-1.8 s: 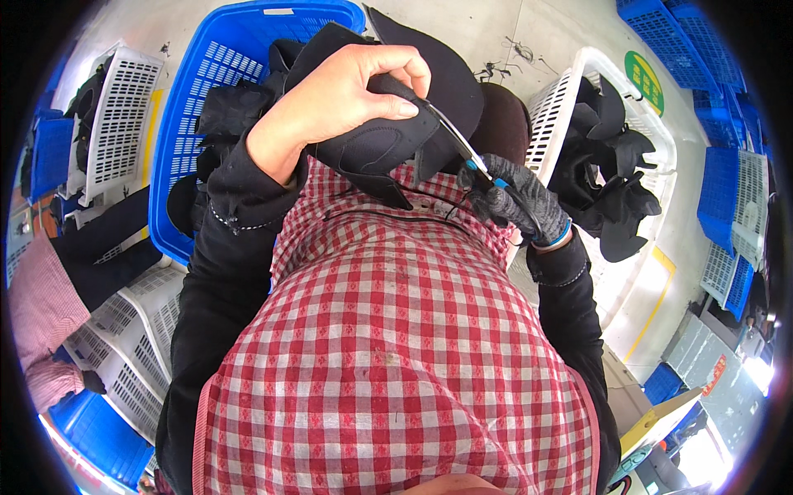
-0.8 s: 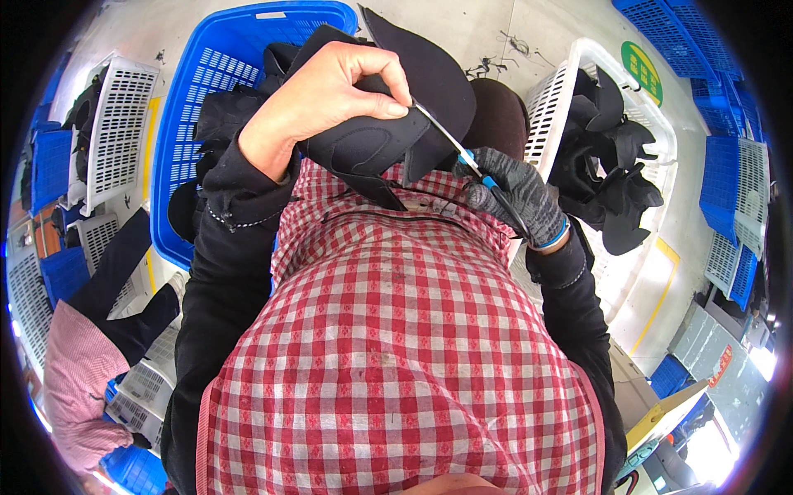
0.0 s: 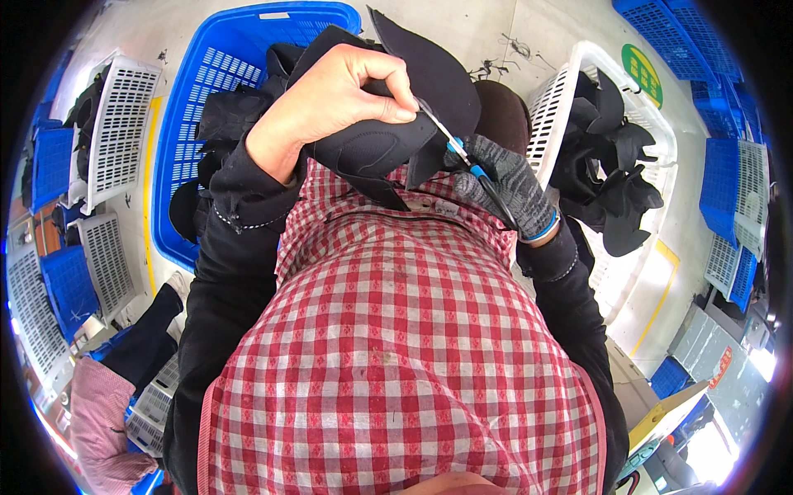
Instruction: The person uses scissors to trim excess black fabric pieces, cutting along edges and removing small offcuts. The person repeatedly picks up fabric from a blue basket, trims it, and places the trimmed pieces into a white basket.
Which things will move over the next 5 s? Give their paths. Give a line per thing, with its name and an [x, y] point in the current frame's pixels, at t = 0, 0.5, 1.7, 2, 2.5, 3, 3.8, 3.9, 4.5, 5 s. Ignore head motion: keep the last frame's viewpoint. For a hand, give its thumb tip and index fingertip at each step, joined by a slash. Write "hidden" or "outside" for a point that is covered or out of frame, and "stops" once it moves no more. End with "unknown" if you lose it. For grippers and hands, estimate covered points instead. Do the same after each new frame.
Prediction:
blue-handled scissors: [460, 150] [513, 118] [487, 93] [470, 101] [469, 100] [472, 103] [541, 135] [582, 164] [624, 175] [644, 165]
black fabric shoe upper: [394, 121] [375, 122] [310, 141] [328, 126] [357, 132] [364, 134] [217, 140] [188, 157] [293, 130] [293, 130]
black fabric shoe upper: hidden hidden hidden hidden hidden hidden [625, 169] [625, 169] [628, 148] [640, 110]
left hand: [408, 115]/[405, 111] [381, 107]/[394, 94] [224, 112]/[236, 104] [270, 113]/[296, 96] [437, 125]/[462, 121] [435, 112]/[467, 113] [195, 134]/[210, 117] [156, 145]/[166, 132] [212, 131]/[196, 117] [406, 76]/[412, 50]
right hand: [451, 184]/[452, 155] [527, 134]/[484, 125] [456, 99]/[463, 84] [436, 124]/[446, 90] [424, 137]/[426, 108] [430, 139]/[425, 115] [513, 139]/[516, 127] [561, 160]/[568, 148] [626, 155]/[624, 169] [619, 142]/[635, 139]

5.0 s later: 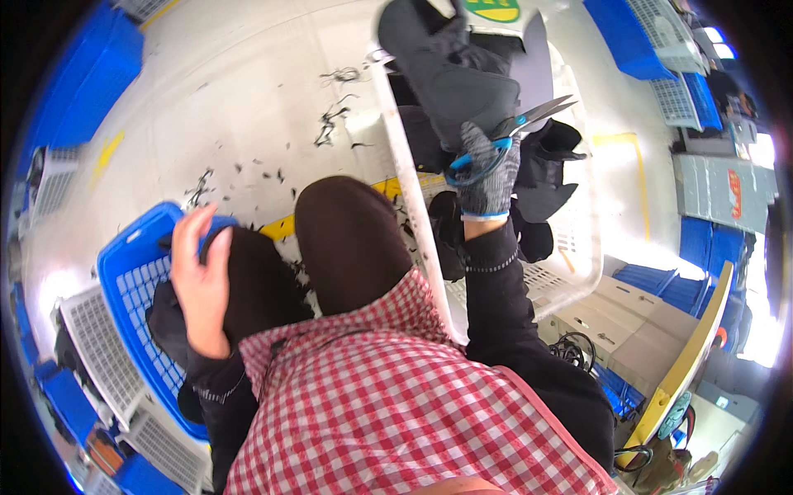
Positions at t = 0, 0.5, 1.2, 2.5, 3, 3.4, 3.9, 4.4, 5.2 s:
blue-handled scissors: [508, 129] [337, 242] [324, 267] [324, 260] [311, 274] [311, 275] [321, 268] [331, 259] [323, 241]
black fabric shoe upper: [456, 80] [266, 257] [262, 286] [266, 285] [257, 296] [254, 302] [255, 300] hidden hidden
left hand: [223, 237]/[211, 213] [299, 262]/[282, 248] [277, 271]/[271, 251] [290, 275]/[272, 262] [273, 272]/[251, 254] [276, 274]/[253, 254] [276, 272]/[247, 231] unknown
right hand: [463, 128]/[483, 106] [333, 273]/[324, 236] [322, 289]/[306, 265] [326, 270]/[313, 265] [322, 288]/[310, 286] [319, 289]/[310, 288] [332, 286]/[322, 276] [340, 282]/[334, 264] [333, 268]/[323, 244]

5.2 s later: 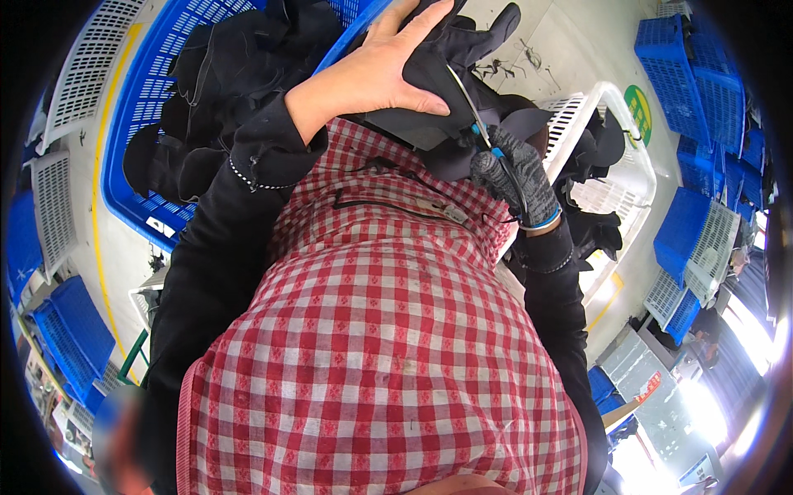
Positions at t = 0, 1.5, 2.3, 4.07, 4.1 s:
blue-handled scissors: [481, 130] [497, 115] [510, 98] [480, 151] [480, 153]
black fabric shoe upper: hidden [431, 83] [472, 24] [417, 59] [420, 60]
right hand: [468, 158]/[471, 130] [481, 133]/[490, 108] [442, 128]/[474, 82] [474, 177]/[458, 155] [476, 179]/[458, 161]

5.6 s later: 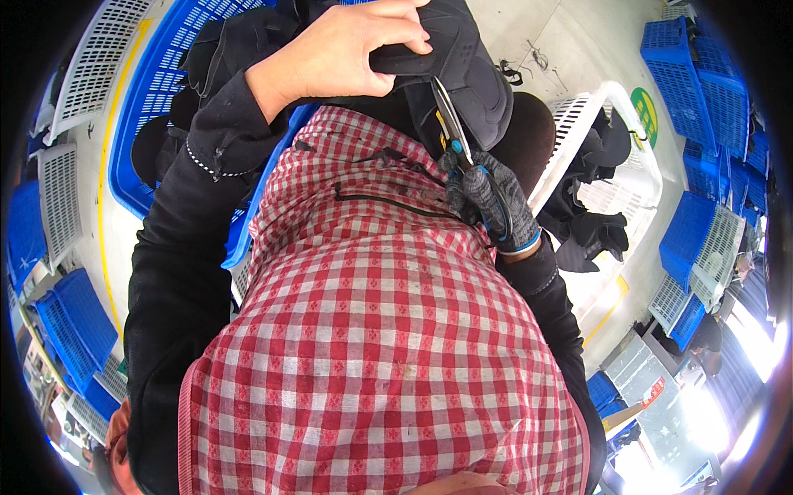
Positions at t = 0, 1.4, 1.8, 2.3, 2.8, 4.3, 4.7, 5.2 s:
blue-handled scissors: [458, 146] [531, 121] [610, 62] [566, 136] [550, 127] [540, 156] [526, 158] [520, 157]
black fabric shoe upper: [449, 62] [458, 68] [478, 60] [516, 85] [513, 45] [467, 96] [467, 96] [469, 104]
left hand: [386, 73]/[419, 47] [427, 89]/[449, 64] [476, 53]/outside [465, 105]/[468, 115] [531, 133]/[557, 122] [477, 143]/[474, 139] [477, 146]/[474, 139] [480, 120]/[470, 119]
right hand: [466, 171]/[445, 166] [511, 114]/[513, 96] [546, 88]/[560, 36] [576, 146]/[543, 116] [506, 138]/[524, 115] [558, 164]/[541, 137] [542, 161]/[520, 137] [544, 166]/[527, 141]

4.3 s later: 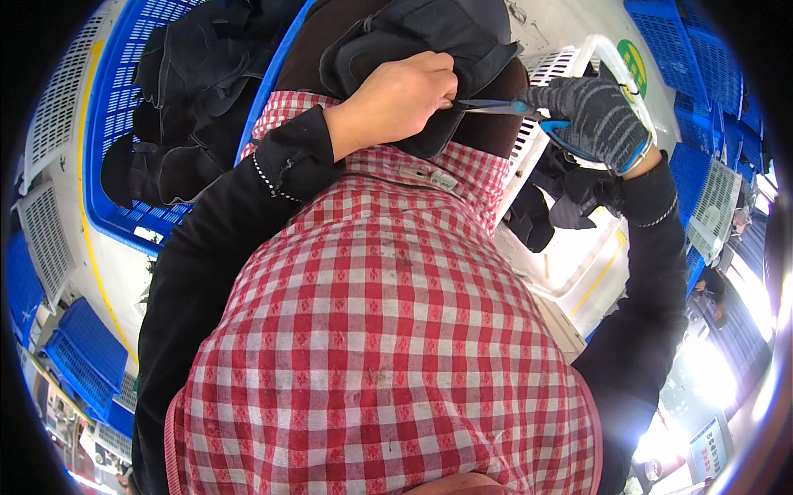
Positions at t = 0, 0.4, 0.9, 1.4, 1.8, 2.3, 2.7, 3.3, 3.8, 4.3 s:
blue-handled scissors: [520, 109] [504, 112] [497, 112] [575, 85] [443, 20] [442, 38] [470, 34] [481, 41] [478, 36] [470, 36]
black fabric shoe upper: [428, 52] [428, 53] [429, 59] [404, 49] [402, 119] [422, 129] [417, 124] [424, 125] [433, 127] [435, 126]
left hand: [446, 102]/[443, 98] [447, 105]/[442, 98] [444, 75]/[433, 76] [331, 56]/[323, 39] [334, 53]/[371, 21] [361, 100]/[352, 87] [388, 57]/[389, 36] [399, 43]/[398, 37] stops
right hand: [542, 117]/[519, 88] [523, 115]/[494, 90] [526, 121]/[503, 94] [553, 76]/[556, 64] [511, 49]/[506, 44] [489, 51]/[485, 41] [475, 71]/[472, 56] [537, 47]/[500, 22] [515, 55]/[474, 38] [506, 58]/[467, 41]

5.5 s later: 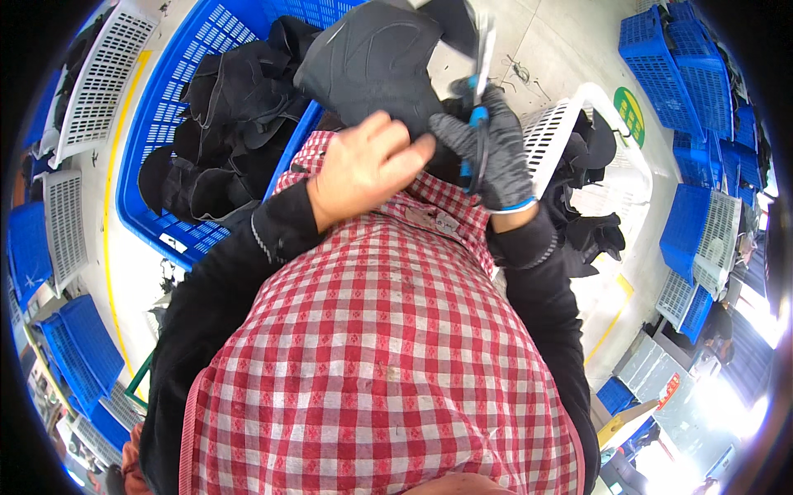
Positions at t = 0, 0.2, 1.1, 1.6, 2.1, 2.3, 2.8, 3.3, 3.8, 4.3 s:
blue-handled scissors: [476, 97] [462, 109] [458, 167] [454, 170] [455, 170] [454, 170] [460, 168] [457, 168] [454, 160] [465, 95]
black fabric shoe upper: [382, 72] [400, 91] [397, 107] [397, 106] [395, 106] [393, 107] [397, 107] [397, 107] [385, 90] [373, 85]
left hand: [424, 163]/[440, 146] [404, 130]/[403, 75] [401, 136]/[381, 54] [406, 139]/[387, 56] [404, 140]/[383, 58] [407, 138]/[384, 54] [408, 138]/[385, 56] [405, 143]/[382, 57] [385, 163]/[411, 92] [321, 96]/[348, 55]
right hand: [445, 123]/[457, 88] [423, 141]/[437, 101] [439, 200]/[449, 163] [439, 201]/[447, 163] [436, 203]/[448, 163] [438, 201]/[444, 166] [440, 202]/[456, 163] [440, 200]/[453, 165] [430, 181]/[438, 154] [444, 129]/[465, 100]

